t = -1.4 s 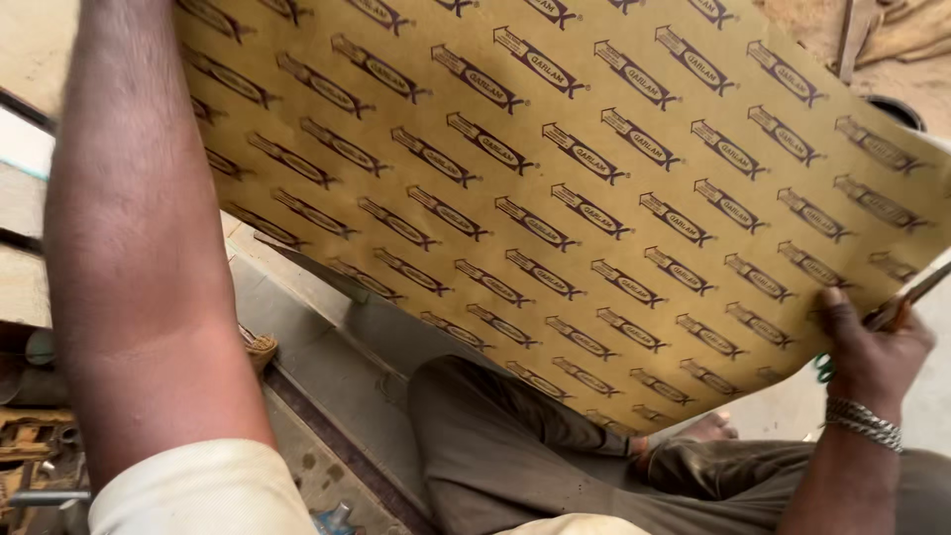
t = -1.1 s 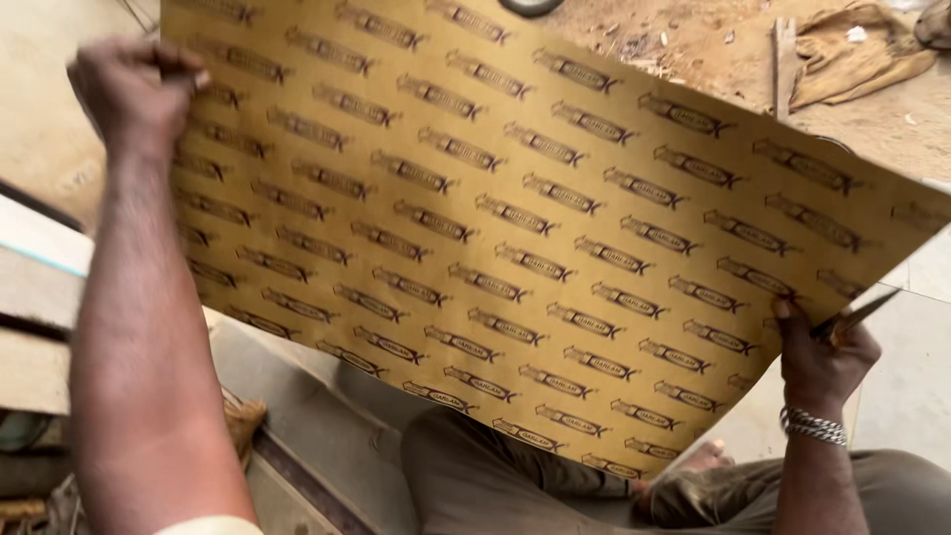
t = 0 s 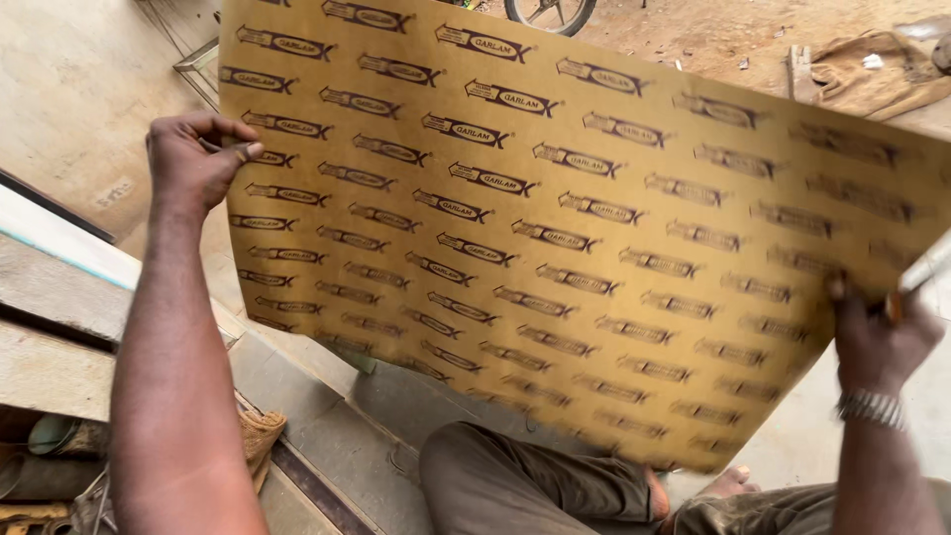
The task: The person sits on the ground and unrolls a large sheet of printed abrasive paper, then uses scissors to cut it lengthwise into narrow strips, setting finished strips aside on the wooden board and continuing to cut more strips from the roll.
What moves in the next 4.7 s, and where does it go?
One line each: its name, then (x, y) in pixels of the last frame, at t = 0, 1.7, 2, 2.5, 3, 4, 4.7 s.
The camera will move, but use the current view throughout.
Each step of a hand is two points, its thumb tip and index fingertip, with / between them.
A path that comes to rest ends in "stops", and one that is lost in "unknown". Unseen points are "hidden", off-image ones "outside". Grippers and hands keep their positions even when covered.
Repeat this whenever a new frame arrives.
yellow printed paper sheet: (535, 230) (333, 283) (344, 306) (354, 312) (347, 339) (335, 354) (326, 363)
green-handled scissors: (906, 287) hidden (444, 365) (469, 340) (484, 346) (601, 343) (601, 343)
thin brown strip: (893, 306) hidden (459, 382) (482, 348) (497, 361) (446, 403) (432, 400)
left hand: (261, 140)/(255, 127) (256, 367)/(203, 384) (325, 390)/(270, 433) (389, 401)/(381, 389) (420, 415)/(401, 413) (407, 409)/(393, 400) (409, 408)/(407, 393)

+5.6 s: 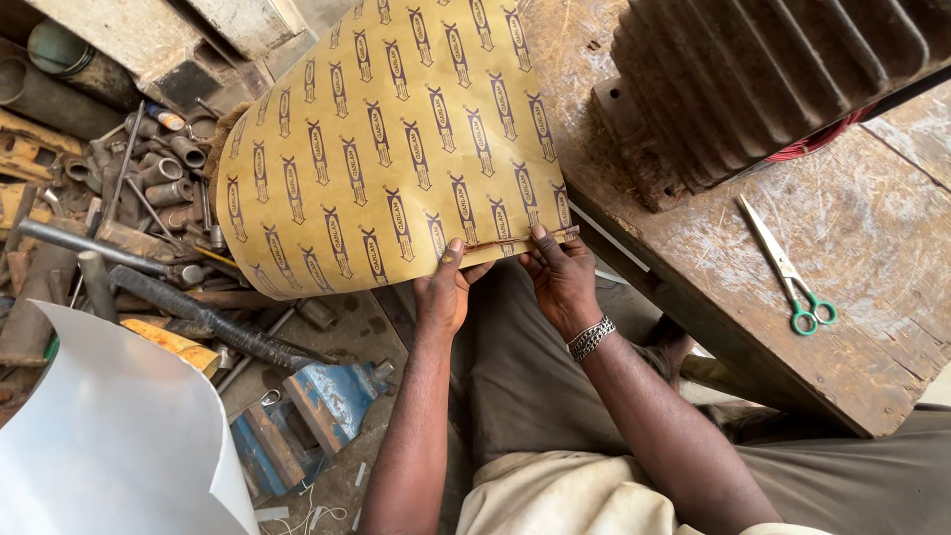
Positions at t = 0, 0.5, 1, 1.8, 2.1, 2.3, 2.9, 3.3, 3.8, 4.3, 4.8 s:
yellow printed paper sheet: (398, 156) (396, 155) (404, 145) (390, 156) (387, 142) (392, 151) (400, 154) (409, 172) stops
green-handled scissors: (789, 270) (789, 270) (789, 270) (789, 270) (782, 268) (782, 270) (551, 357) (507, 319) stops
thin brown strip: (517, 239) (514, 239) (521, 234) (786, 246) stops
left hand: (456, 243)/(447, 218) (452, 240)/(450, 219) (446, 251)/(440, 223) (435, 252)/(401, 226) (430, 251)/(398, 222) (438, 248)/(413, 224) (459, 244)/(452, 231) (468, 257)/(460, 246) stops
right hand: (540, 219)/(539, 217) (535, 224)/(539, 218) (543, 225)/(548, 218) outside (800, 326)/(803, 310) (807, 314)/(814, 301) (572, 410)/(563, 365) (523, 380)/(516, 360) stops

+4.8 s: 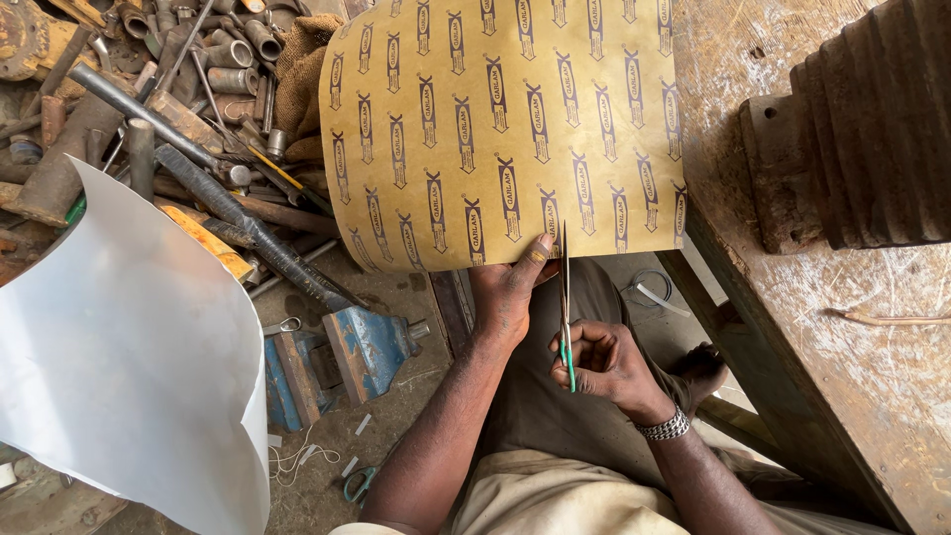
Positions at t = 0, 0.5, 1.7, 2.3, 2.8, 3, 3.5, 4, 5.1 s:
yellow printed paper sheet: (502, 131) (504, 127) (506, 131) (500, 113) (587, 85) (641, 8) (580, 8) (478, 24) hidden
green-handled scissors: (566, 312) (568, 310) (569, 288) (684, 420) outside outside outside outside hidden
finned motor housing with red windings: (869, 134) (869, 134) (869, 134) (869, 134) (936, 132) (914, 176) outside outside outside
left hand: (542, 243)/(532, 225) (545, 242)/(536, 223) (549, 255)/(538, 237) (522, 254)/(511, 228) (696, 212)/(695, 158) (765, 165)/(759, 109) (673, 81)/(691, 34) (501, 54)/(496, 7) outside
right hand: (559, 378)/(556, 351) (560, 376)/(561, 351) (566, 347)/(564, 327) (676, 429)/(688, 380) outside (776, 203)/(820, 163) outside outside unknown

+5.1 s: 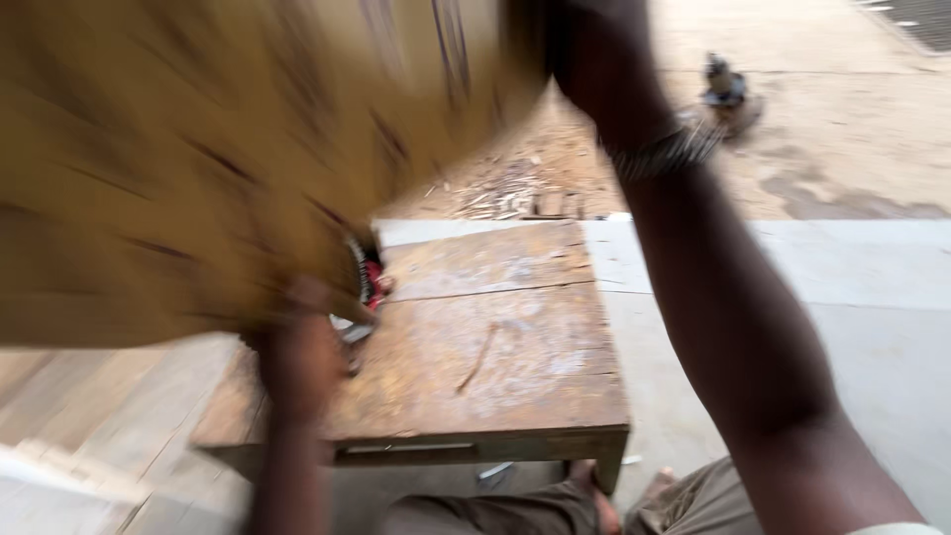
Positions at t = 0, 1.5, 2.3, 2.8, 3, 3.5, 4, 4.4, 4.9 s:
yellow printed paper sheet: (238, 156) (523, 339) (516, 322) (518, 330) stops
green-handled scissors: hidden (671, 297) (609, 462) (596, 443) (596, 446) (601, 431) (600, 418) (601, 415) (594, 400)
left hand: (290, 292)/(296, 287) (553, 387)/(556, 351) (561, 419)/(557, 372) (575, 472)/(551, 374) (553, 475)/(555, 378) (564, 465)/(555, 377) (562, 456)/(561, 379) (558, 454)/(562, 382) (562, 443)/(561, 380)
right hand: (500, 3)/outside (664, 342)/(669, 334) (626, 508)/(621, 512) (601, 485)/(602, 485) (599, 489)/(602, 487) (611, 475)/(610, 472) (609, 458)/(610, 461) (609, 452)/(610, 454) (603, 436)/(605, 440)

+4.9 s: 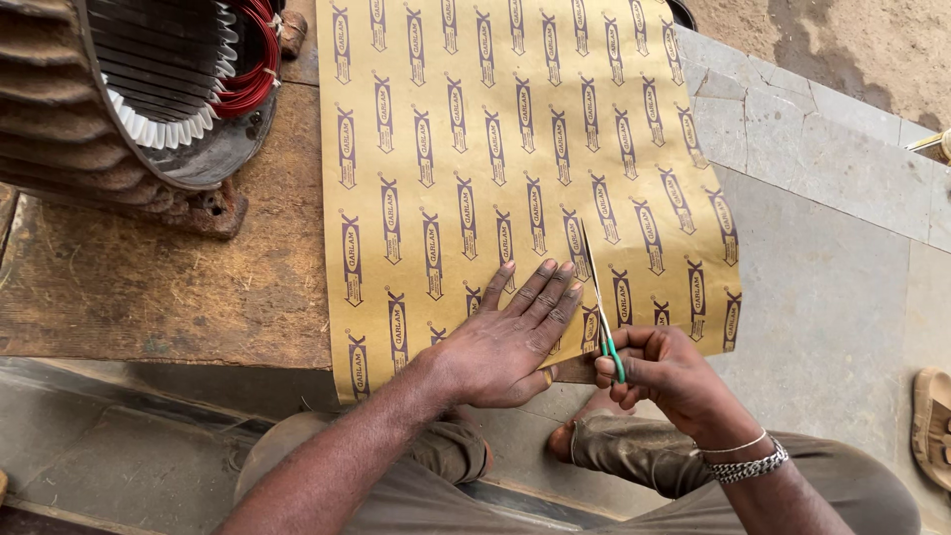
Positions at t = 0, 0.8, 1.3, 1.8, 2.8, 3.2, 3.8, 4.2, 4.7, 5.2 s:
yellow printed paper sheet: (520, 193) (518, 203) (515, 224) (521, 222) (519, 217) (521, 245) (519, 230) stops
green-handled scissors: (600, 309) (594, 291) (598, 308) (588, 294) (589, 250) (595, 305) (589, 280) (586, 265) (584, 245) (582, 222)
left hand: (558, 368)/(572, 284) (547, 382)/(574, 296) (573, 375)/(590, 294) (556, 266)/(538, 195) (561, 267)/(546, 197) (576, 315)/(560, 233) (554, 257)/(540, 191) stops
right hand: (607, 364)/(599, 359) (601, 337)/(593, 336) (607, 357)/(592, 356) (594, 348)/(584, 343) (601, 298)/(592, 298) (603, 348)/(591, 345) (599, 326)/(588, 328) (595, 312)/(586, 309) (592, 283)/(582, 286) (590, 263)/(580, 265)

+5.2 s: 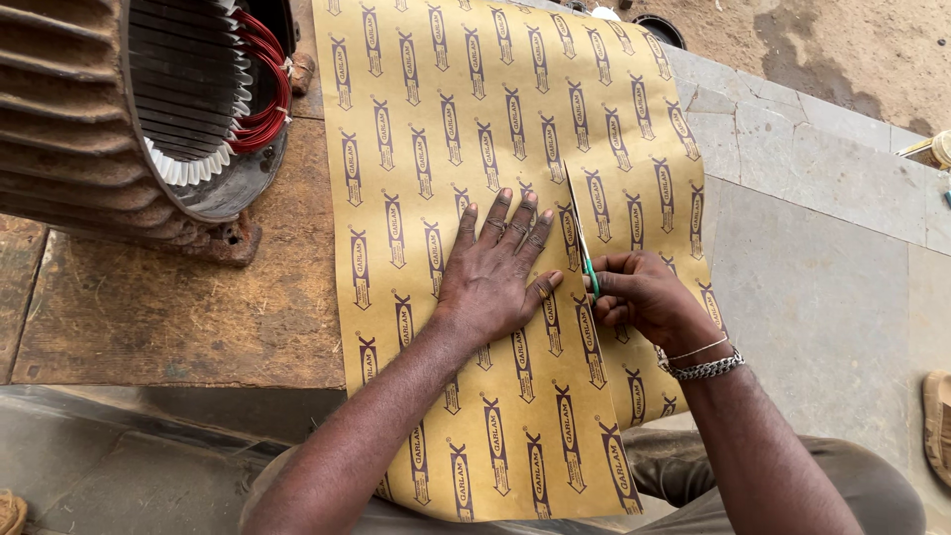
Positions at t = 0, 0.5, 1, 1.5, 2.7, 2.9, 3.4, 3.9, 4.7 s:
yellow printed paper sheet: (520, 245) (518, 244) (519, 275) (519, 274) (522, 277) (522, 274) (520, 270) (516, 268) (512, 330)
green-handled scissors: (581, 238) (579, 218) (581, 287) (576, 283) (570, 251) (567, 236) (568, 222) (564, 209) (567, 288)
left hand: (558, 273)/(546, 210) (558, 274)/(546, 211) (564, 279)/(554, 255) (541, 220)/(536, 169) (550, 218)/(537, 170) (551, 217)/(539, 170) (552, 219)/(540, 169) (552, 219)/(541, 171) (537, 245)/(524, 195)
right hand: (591, 277)/(581, 279) (588, 250)/(584, 255) (592, 328)/(581, 330) (588, 326)/(579, 329) (577, 283)/(573, 290) (579, 267)/(574, 274) (578, 252)/(574, 259) (575, 236)/(571, 243) (577, 323)/(565, 326)

